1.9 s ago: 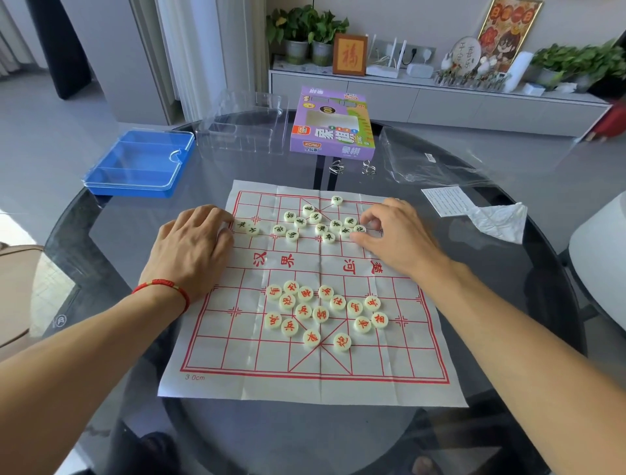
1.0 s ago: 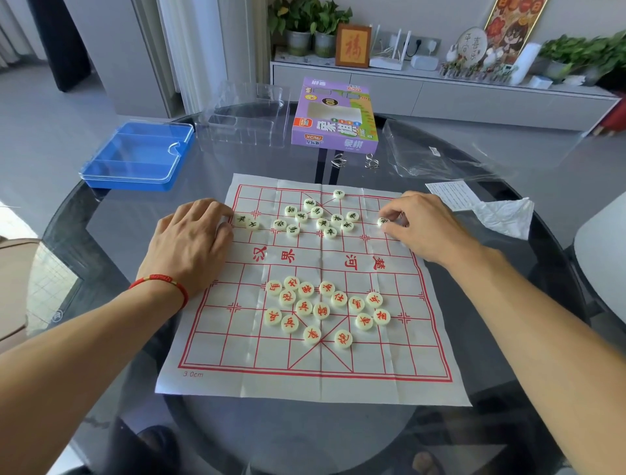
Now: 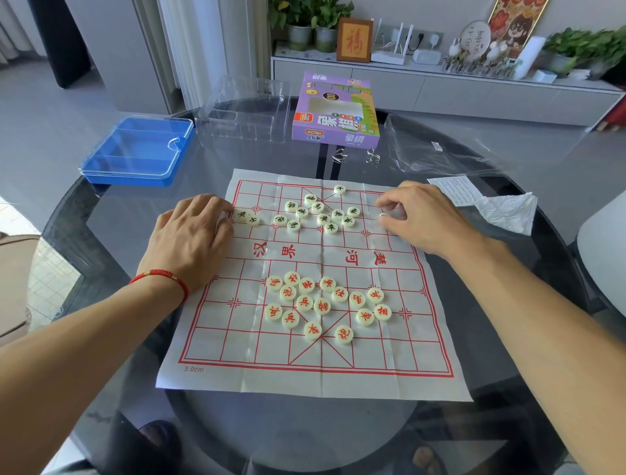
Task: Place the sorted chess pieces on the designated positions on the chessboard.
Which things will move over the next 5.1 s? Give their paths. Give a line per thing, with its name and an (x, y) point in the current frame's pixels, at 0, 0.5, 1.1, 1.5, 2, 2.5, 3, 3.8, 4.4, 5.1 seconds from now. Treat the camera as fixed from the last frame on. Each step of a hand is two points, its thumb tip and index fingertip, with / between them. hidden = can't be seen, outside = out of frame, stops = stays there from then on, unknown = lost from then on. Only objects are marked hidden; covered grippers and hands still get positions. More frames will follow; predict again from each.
black elephant chess piece: (353, 212) (353, 210) (359, 192) stops
black chariot chess piece: (337, 214) (337, 214) (337, 214) (337, 214) (337, 214) (336, 208) (397, 177) (398, 194) hidden hidden
black soldier chess piece: (347, 221) (347, 221) (347, 221) (347, 221) (347, 221) (347, 221) (347, 221) (347, 221) (347, 221) (369, 234)
right hand: (380, 213)/(377, 199) (359, 213)/(348, 202) (373, 177)/(373, 180) (360, 192)/(362, 188) (348, 194)/(350, 193) (331, 203)/(337, 200) (398, 177)/(399, 177) (399, 195)/(402, 190) (369, 190)/(368, 190) (371, 234)/(361, 226)

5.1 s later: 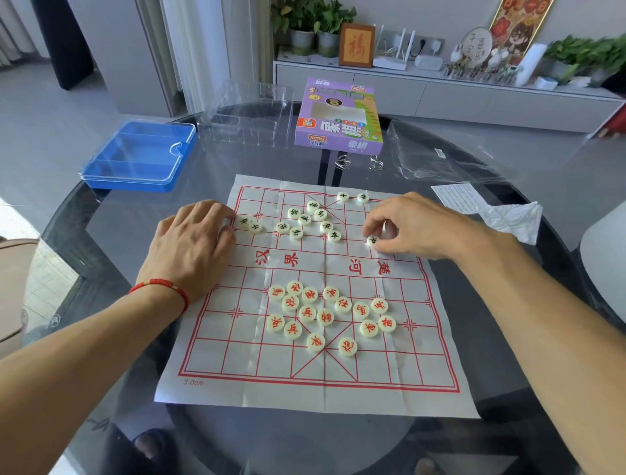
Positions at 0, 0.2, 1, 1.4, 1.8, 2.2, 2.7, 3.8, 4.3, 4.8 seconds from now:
black horse chess piece: (295, 232) (295, 232) (295, 232) (295, 232) (295, 232) (295, 232) (295, 232) (382, 196) stops
right hand: (375, 243)/(365, 234) (373, 243)/(363, 236) (345, 235)/(354, 223) (339, 238)/(344, 231) (330, 237)/(335, 224) (324, 237)/(333, 231) (324, 235)/(333, 231) (380, 194)/(395, 202) (384, 200)/(381, 195) (381, 198)/(382, 188)

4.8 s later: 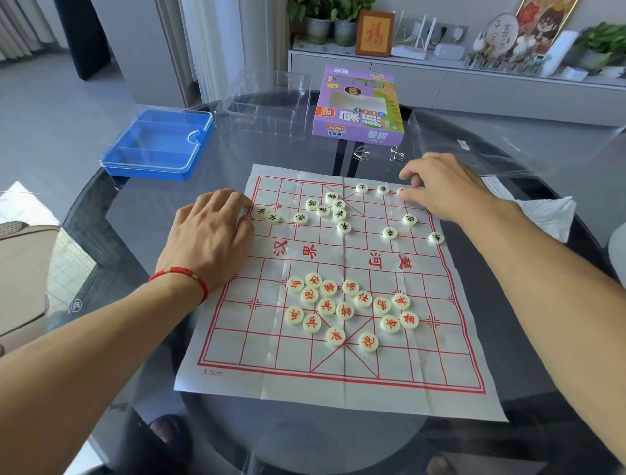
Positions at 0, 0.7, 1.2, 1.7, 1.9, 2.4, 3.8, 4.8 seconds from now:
black elephant chess piece: (332, 198) (327, 191) (303, 180) stops
black general chess piece: (312, 204) (312, 204) (312, 204) (312, 204) (311, 203) (342, 177) hidden hidden
black horse chess piece: (338, 205) (338, 205) (338, 205) (338, 205) (338, 205) (338, 205) (330, 201) (287, 172)
right hand: (402, 191)/(403, 180) (331, 194)/(327, 188) (307, 185)/(303, 175) (305, 180)/(298, 163) (303, 204)/(309, 196) (342, 180)/(342, 176) (321, 187)/(330, 186) (288, 174)/(288, 167)

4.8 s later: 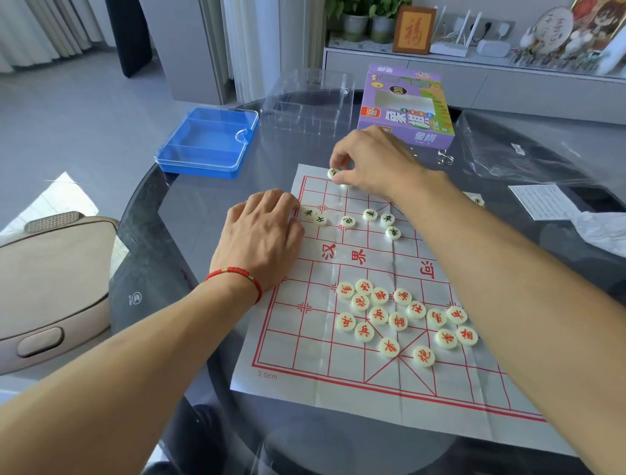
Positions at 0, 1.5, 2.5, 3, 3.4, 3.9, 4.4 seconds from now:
black cannon chess piece: (347, 221) (322, 203) stops
right hand: (335, 175)/(336, 168) (322, 204)/(320, 197) (347, 185)/(343, 181) (324, 206)/(313, 194) (322, 209)/(314, 192) (370, 215)/(367, 206) (359, 209)/(358, 202)

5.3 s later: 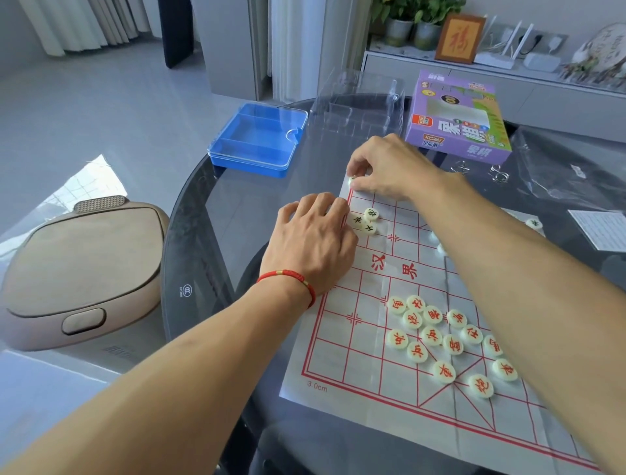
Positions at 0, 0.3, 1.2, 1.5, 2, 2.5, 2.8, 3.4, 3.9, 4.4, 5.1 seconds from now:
black soldier chess piece: (434, 237) (434, 237) (417, 227) (401, 234) (395, 235) stops
black advisor chess piece: (369, 228) (369, 228) (369, 228) (369, 228) (369, 228) (369, 228) (368, 228) (432, 192) (420, 197) hidden hidden
right hand: (352, 183)/(349, 174) (402, 175)/(393, 170) (423, 230)/(418, 223) (405, 240)/(403, 218) (397, 239)/(390, 225) (392, 240)/(387, 227) (363, 229)/(380, 223) (436, 198)/(430, 191) (424, 201)/(415, 190) (374, 217)/(372, 200) (339, 223)/(352, 216)

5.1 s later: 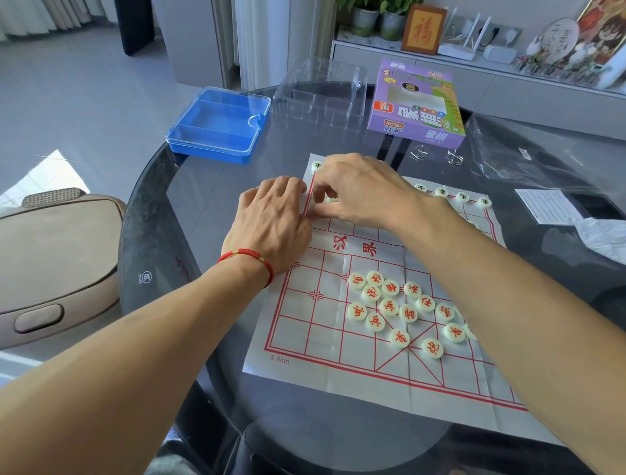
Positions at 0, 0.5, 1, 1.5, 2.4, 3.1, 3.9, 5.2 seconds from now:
black soldier chess piece: hidden hidden hidden (404, 229) (422, 236) stops
red soldier chess piece: (464, 310) (464, 310) (464, 310) (464, 310) (464, 310) (464, 310) (489, 307) (533, 321)
left hand: (300, 207)/(304, 187) (296, 208)/(304, 191) (297, 205)/(305, 191) (291, 208)/(302, 191) (296, 258)/(314, 242) (361, 280)/(371, 252) (390, 280)/(394, 251) (391, 277)/(388, 248)
right hand: (301, 206)/(315, 199) (305, 207)/(310, 196) (303, 206)/(312, 199) (409, 221)/(407, 222) (524, 330)/(505, 303) (472, 304)/(452, 286) (480, 311)/(485, 293) (494, 326)/(488, 301)

